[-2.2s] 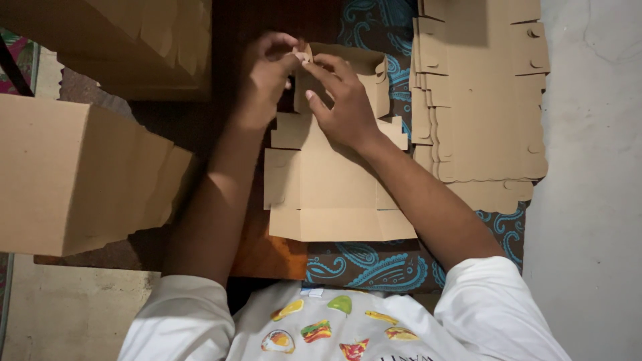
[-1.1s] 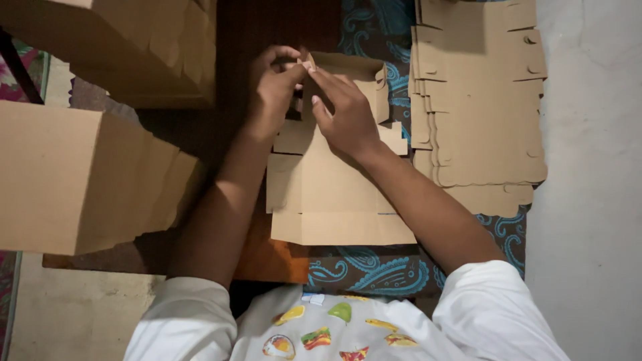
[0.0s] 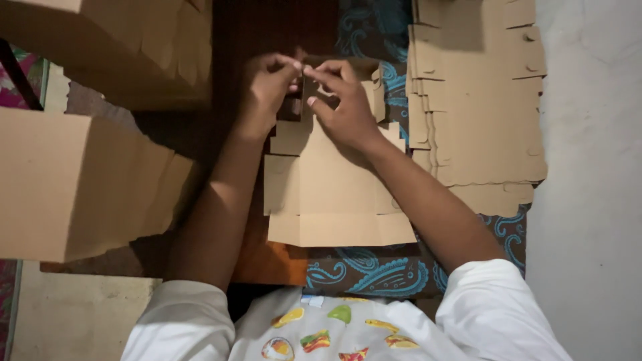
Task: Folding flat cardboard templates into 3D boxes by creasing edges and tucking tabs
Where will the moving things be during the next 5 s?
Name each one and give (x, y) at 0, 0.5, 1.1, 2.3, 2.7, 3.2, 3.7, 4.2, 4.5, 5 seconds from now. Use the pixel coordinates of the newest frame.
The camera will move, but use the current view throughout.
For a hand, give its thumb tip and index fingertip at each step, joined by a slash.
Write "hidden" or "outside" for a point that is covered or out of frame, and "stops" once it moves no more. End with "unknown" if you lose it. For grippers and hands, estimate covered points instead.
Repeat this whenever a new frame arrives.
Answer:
brown cardboard box template: (335, 158) (335, 157) (336, 157) (339, 130) (339, 130) (344, 127) (345, 126) (345, 131) (346, 127) (351, 127)
left hand: (298, 63)/(301, 65) (299, 62)/(299, 70) (302, 65)/(299, 70) (312, 51)/(308, 46) (379, 195)/(377, 186) (379, 167)/(374, 157) (367, 150)/(377, 118) (348, 117)/(362, 103) (380, 143)/(390, 130) (384, 154)/(393, 131)
right hand: (311, 98)/(305, 68) (307, 104)/(301, 70) (310, 104)/(311, 56) (439, 52)/(441, 34) (416, 131)/(411, 114) (397, 117)/(393, 109) (389, 137)/(393, 109) (387, 141)/(388, 133) (395, 152)/(391, 136) (418, 142)/(409, 132)

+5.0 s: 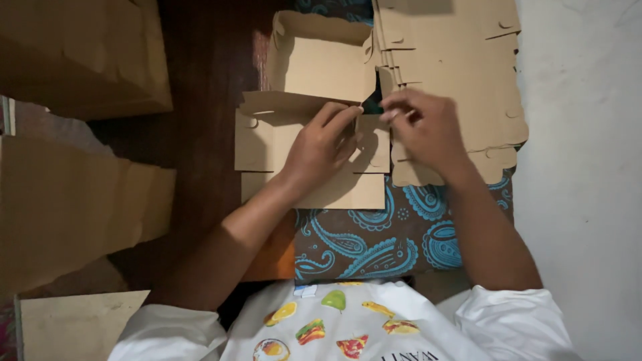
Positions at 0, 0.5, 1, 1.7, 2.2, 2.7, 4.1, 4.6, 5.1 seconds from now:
brown cardboard box template: (316, 112) (317, 112) (316, 110) (316, 116) (320, 113) (321, 112) (329, 115) stops
left hand: (356, 137)/(362, 112) (360, 135)/(364, 114) (361, 135)/(365, 116) (359, 139)/(368, 117) (363, 134)/(362, 115) (358, 135)/(363, 118) (272, 110)/(264, 106) (281, 125)/(281, 106) (272, 111)/(271, 91)
right hand: (390, 119)/(379, 110) (374, 118)/(375, 100) (366, 120)/(371, 109) (375, 125)/(378, 100) (374, 117)/(379, 103) (368, 114)/(374, 107) (292, 156)/(285, 132) (288, 147)/(277, 96) (286, 134)/(278, 104)

